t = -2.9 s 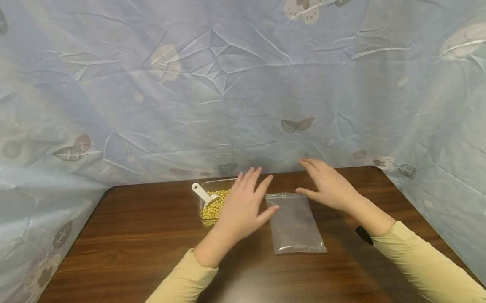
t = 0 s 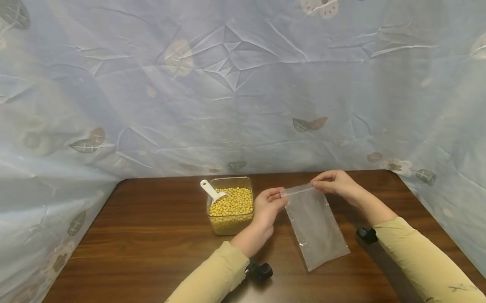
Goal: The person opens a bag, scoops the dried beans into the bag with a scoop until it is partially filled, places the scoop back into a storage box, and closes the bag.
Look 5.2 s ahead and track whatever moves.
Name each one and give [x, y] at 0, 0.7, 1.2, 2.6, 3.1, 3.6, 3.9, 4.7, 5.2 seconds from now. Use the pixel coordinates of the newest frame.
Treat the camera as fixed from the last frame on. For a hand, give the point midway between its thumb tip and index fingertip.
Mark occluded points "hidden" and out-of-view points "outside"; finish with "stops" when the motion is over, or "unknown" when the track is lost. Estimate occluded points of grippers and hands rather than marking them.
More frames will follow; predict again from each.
clear plastic zip bag: [316, 226] [320, 216] [312, 214] [302, 201] [299, 204] [298, 206] [297, 207] [301, 206] [302, 207]
left hand: [286, 195] [296, 196] [292, 194] [283, 188] [279, 186] [279, 185] [279, 185] [279, 187] [282, 188]
right hand: [311, 184] [305, 176] [297, 176] [294, 172] [286, 183] [284, 186] [283, 187] stops

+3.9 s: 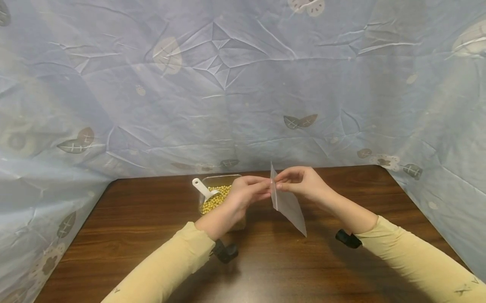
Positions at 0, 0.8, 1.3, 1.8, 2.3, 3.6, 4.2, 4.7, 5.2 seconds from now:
left hand: [270, 182] [271, 184] [274, 185] [273, 188] [272, 185] [270, 194] stops
right hand: [275, 184] [275, 187] [276, 187] [275, 189] [273, 187] [270, 191] [270, 195] [270, 194] [270, 190]

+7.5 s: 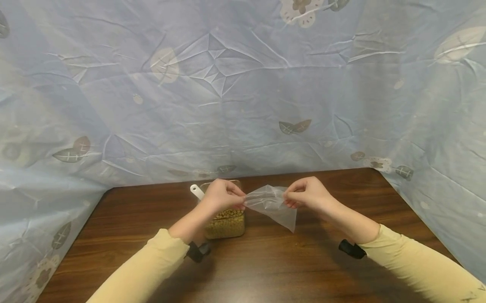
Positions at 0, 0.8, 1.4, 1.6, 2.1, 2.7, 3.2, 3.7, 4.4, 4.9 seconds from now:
left hand: [245, 199] [256, 195] [251, 193] [249, 193] [235, 183] [217, 183] [211, 194] [207, 198] stops
right hand: [282, 196] [271, 192] stops

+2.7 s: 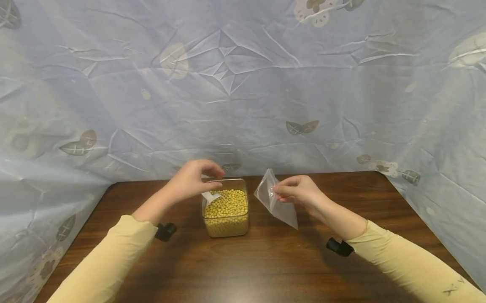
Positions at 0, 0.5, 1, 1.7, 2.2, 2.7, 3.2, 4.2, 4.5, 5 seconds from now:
left hand: [222, 181] [215, 192] [211, 196] [210, 196] [209, 198] [207, 193] stops

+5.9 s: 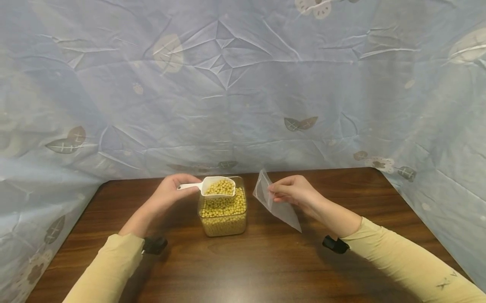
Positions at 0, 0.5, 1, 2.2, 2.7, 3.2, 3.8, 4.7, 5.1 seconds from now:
white plastic scoop: [213, 187] [223, 181] [234, 182] [243, 190] [246, 189] [248, 190] [241, 186] [214, 189] [212, 190]
left hand: [200, 186] [210, 180] [221, 181] [231, 185] [235, 184] [236, 188] [227, 184] [203, 186] [201, 186]
right hand: [269, 190] [265, 191] [263, 191] [263, 189] [264, 185] [265, 183] [268, 182] stops

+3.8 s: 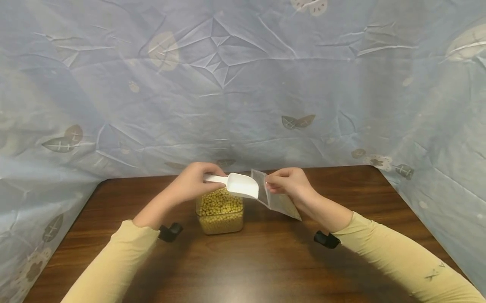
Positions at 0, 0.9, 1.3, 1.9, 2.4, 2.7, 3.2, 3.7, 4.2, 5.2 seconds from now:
white plastic scoop: [238, 184] [211, 188] [209, 189] [210, 190] [210, 188] [214, 192] [217, 194] [219, 194] [219, 194] [216, 197]
left hand: [224, 183] [200, 184] [198, 184] [201, 186] [201, 183] [206, 187] [213, 192] [214, 194] [215, 194] [206, 193]

